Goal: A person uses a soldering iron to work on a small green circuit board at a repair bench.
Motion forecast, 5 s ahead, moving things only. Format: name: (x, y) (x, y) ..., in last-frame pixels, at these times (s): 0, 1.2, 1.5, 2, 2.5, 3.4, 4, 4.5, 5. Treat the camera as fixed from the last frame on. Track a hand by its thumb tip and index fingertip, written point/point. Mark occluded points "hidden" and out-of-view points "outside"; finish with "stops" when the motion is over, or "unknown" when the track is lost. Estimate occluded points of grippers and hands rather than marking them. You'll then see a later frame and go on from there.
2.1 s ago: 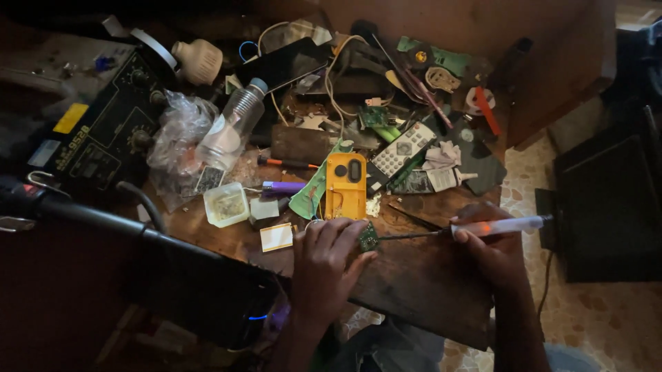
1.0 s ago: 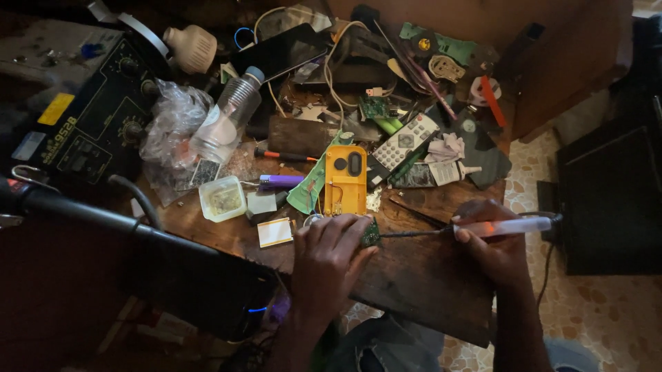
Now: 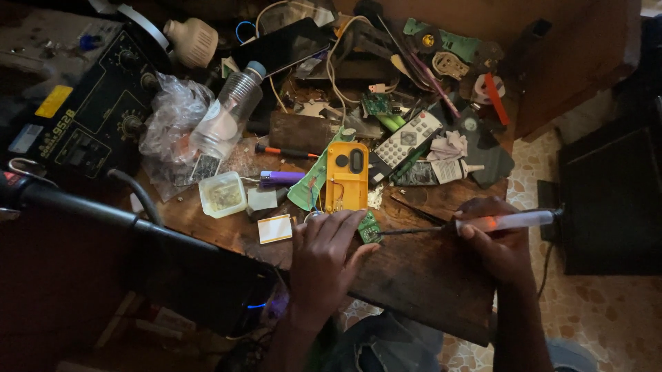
right hand: (463, 226)/(462, 216) (467, 224)/(464, 211) (468, 225)/(469, 212) (469, 229)/(468, 217) (470, 234)/(473, 221) (469, 244)/(470, 228) (477, 234)/(480, 225) (470, 239)/(469, 227) (470, 240)/(471, 227)

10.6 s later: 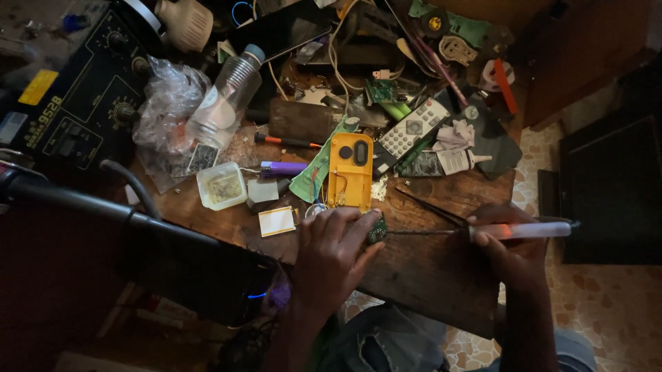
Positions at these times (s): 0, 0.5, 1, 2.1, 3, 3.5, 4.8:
left hand: (377, 243)/(375, 211) (384, 242)/(376, 210) (385, 244)/(374, 211) (393, 252)/(368, 223) (397, 248)/(364, 235) (400, 246)/(363, 235) (396, 245)/(360, 238)
right hand: (476, 234)/(474, 222) (476, 233)/(476, 221) (475, 235)/(474, 223) (473, 241)/(470, 227) (472, 243)/(472, 231) (470, 242)/(470, 228) (465, 245)/(468, 231)

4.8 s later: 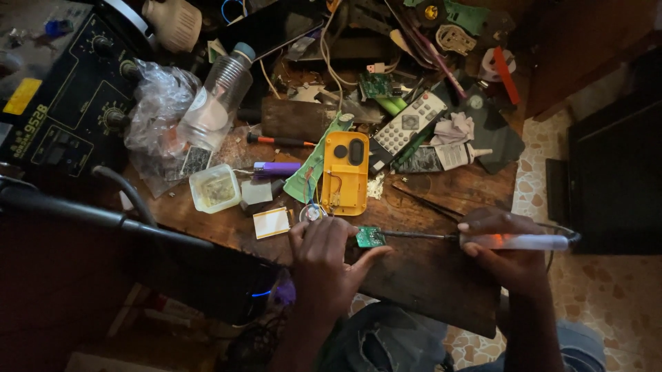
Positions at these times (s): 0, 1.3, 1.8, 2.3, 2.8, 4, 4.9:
left hand: (391, 248)/(353, 241) (388, 255)/(355, 241) (390, 254)/(355, 247) (390, 252)/(354, 249) (391, 252)/(358, 249) (375, 249)/(367, 216) (376, 250)/(368, 217)
right hand: (462, 246)/(465, 231) (466, 246)/(468, 229) (466, 247)/(467, 231) (466, 247)/(468, 233) (474, 246)/(474, 230) (472, 239)/(472, 226) (477, 238)/(476, 223)

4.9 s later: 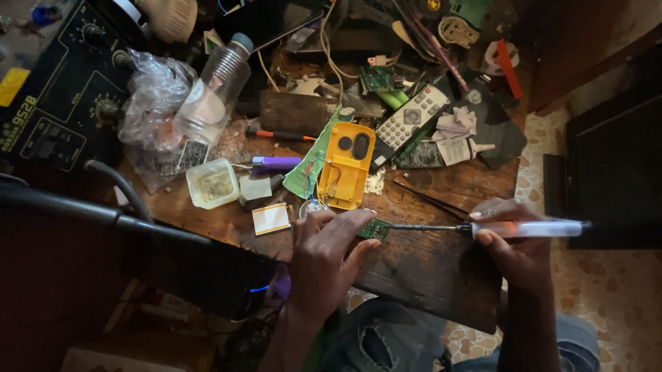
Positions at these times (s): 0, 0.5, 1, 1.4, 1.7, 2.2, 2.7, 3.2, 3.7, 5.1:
left hand: (378, 246)/(370, 212) (380, 243)/(372, 215) (381, 244)/(371, 214) (380, 245)/(371, 213) (382, 244)/(371, 214) (382, 244)/(372, 216) (386, 249)/(367, 213) (388, 247)/(367, 220) (393, 247)/(365, 231) (392, 246)/(366, 228)

